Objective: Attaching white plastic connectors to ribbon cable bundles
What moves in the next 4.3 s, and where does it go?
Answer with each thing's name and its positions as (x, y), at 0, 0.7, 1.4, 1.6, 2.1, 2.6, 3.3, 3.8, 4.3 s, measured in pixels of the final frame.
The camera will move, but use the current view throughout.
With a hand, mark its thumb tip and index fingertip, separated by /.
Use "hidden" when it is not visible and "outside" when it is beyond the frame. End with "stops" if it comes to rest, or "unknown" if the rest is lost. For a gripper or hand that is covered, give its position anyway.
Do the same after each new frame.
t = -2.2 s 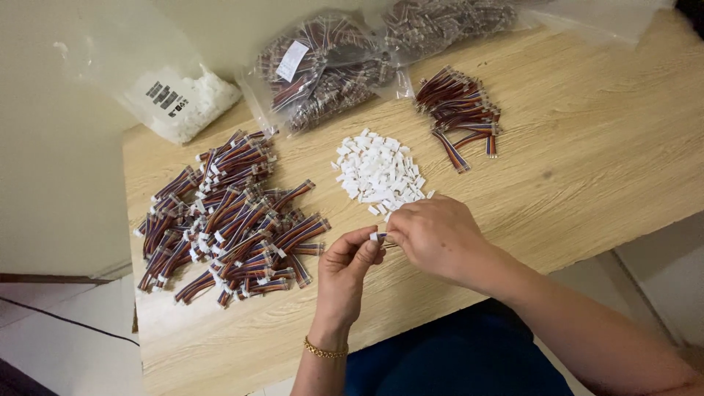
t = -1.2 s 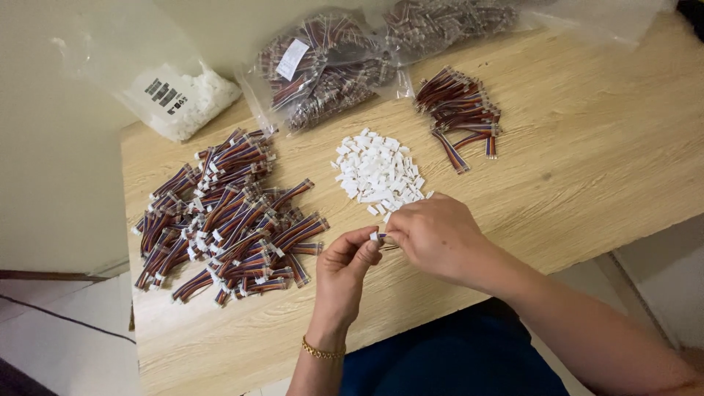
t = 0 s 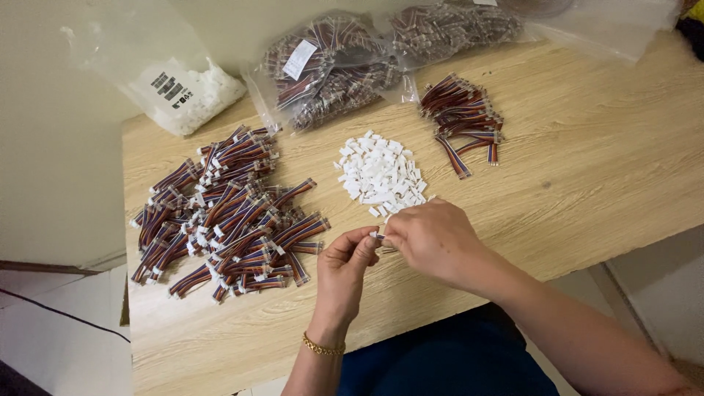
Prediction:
multicolored ribbon cable: (384, 239) (387, 241) (385, 242) (385, 243) (380, 233) (378, 217) (383, 217) (384, 215) (390, 222)
white plastic connector: (374, 234) (379, 237) (377, 237) (378, 238) (372, 226) (356, 211) (360, 211) (361, 211) (370, 216)
left hand: (373, 239)/(375, 229) (376, 239)/(380, 229) (375, 240)/(378, 230) (378, 240)/(380, 231) (370, 228)/(374, 220) (374, 226)/(378, 223) (373, 223)/(373, 229) (370, 220)/(375, 222) (372, 226)/(379, 228)
right hand: (387, 232)/(400, 247) (396, 239)/(405, 247) (396, 237)/(402, 246) (396, 241)/(402, 245) (390, 228)/(395, 236) (394, 222)/(398, 231) (395, 225)/(411, 235) (380, 223)/(378, 222) (385, 229)/(389, 231)

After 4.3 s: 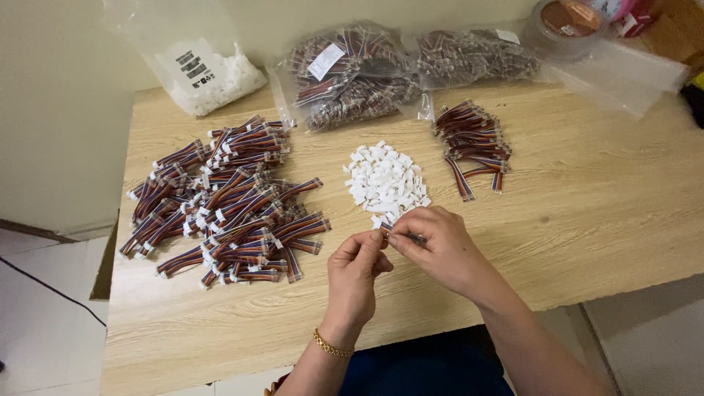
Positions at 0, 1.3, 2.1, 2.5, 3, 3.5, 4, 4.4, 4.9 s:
multicolored ribbon cable: (396, 232) (387, 244) (389, 244) (388, 243) (387, 242) (385, 238) (383, 238) (350, 214) (249, 208)
white plastic connector: (377, 223) (376, 241) (378, 242) (377, 241) (376, 241) (376, 235) (375, 235) (324, 216) hidden
left hand: (376, 234)/(383, 237) (370, 237)/(379, 234) (371, 237)/(380, 235) (371, 237)/(379, 235) (370, 238)/(378, 235) (372, 235)/(377, 228) (372, 236)/(376, 231) (322, 217)/(325, 214) (217, 208)/(210, 202)
right hand: (392, 238)/(395, 240) (394, 252)/(398, 260) (397, 254)/(401, 258) (397, 252)/(400, 256) (393, 249)/(398, 256) (391, 247)/(395, 255) (388, 244)/(391, 250) (381, 238)/(372, 224) (460, 186)/(473, 186)

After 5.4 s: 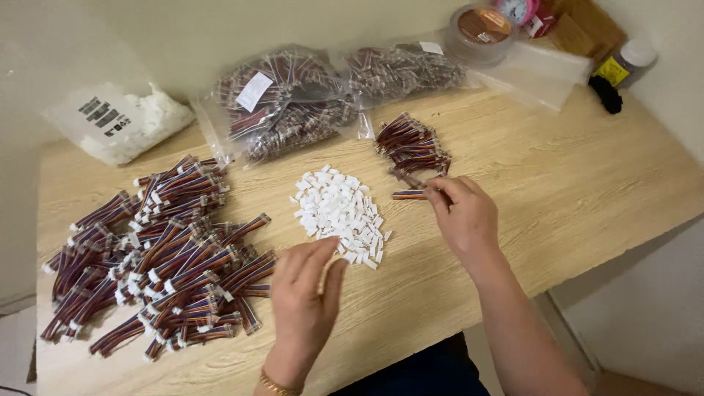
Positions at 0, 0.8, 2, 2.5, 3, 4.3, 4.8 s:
multicolored ribbon cable: (416, 195) (367, 269) (376, 273) (373, 286) (372, 283) (366, 279) (364, 277)
left hand: (345, 261)/(335, 239) (361, 282)/(365, 281) (357, 286)/(360, 291) (361, 287)/(361, 287) (363, 275)/(368, 278) (362, 277)/(360, 275) (357, 278)/(360, 275)
right hand: (429, 192)/(428, 184) (366, 259)/(365, 236) (396, 253)/(386, 231) (377, 279)/(389, 277) (376, 277)/(384, 280) (366, 280)/(366, 282) (368, 279)/(366, 280)

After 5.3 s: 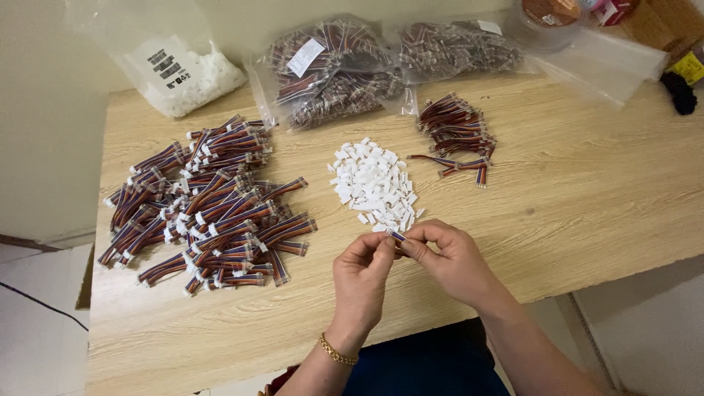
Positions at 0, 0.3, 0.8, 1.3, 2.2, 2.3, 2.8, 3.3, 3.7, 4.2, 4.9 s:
multicolored ribbon cable: (399, 240) (399, 240) (400, 238) (402, 242) (410, 264) (411, 263) (410, 254) (378, 253) stops
white plastic connector: (362, 219) (362, 219) (362, 219) (362, 219) (362, 219) (362, 219) (363, 231) (364, 246) (364, 251) stops
left hand: (391, 242)/(394, 241) (391, 242)/(394, 241) (393, 242)/(393, 239) (392, 242)/(395, 234) (367, 242)/(367, 238) (355, 227)/(357, 224) (364, 218)/(361, 214) (354, 242)/(363, 233) (354, 243)/(369, 237) (358, 244)/(370, 236) (361, 247)/(370, 239)
right hand: (403, 243)/(402, 247) (402, 245)/(398, 247) (402, 241)/(404, 248) (405, 246)/(405, 252) (413, 266)/(414, 268) (416, 264)/(417, 268) (411, 257)/(415, 263) (382, 254)/(390, 264) (380, 255)/(387, 266) (385, 256)/(393, 263) (387, 255)/(392, 259)

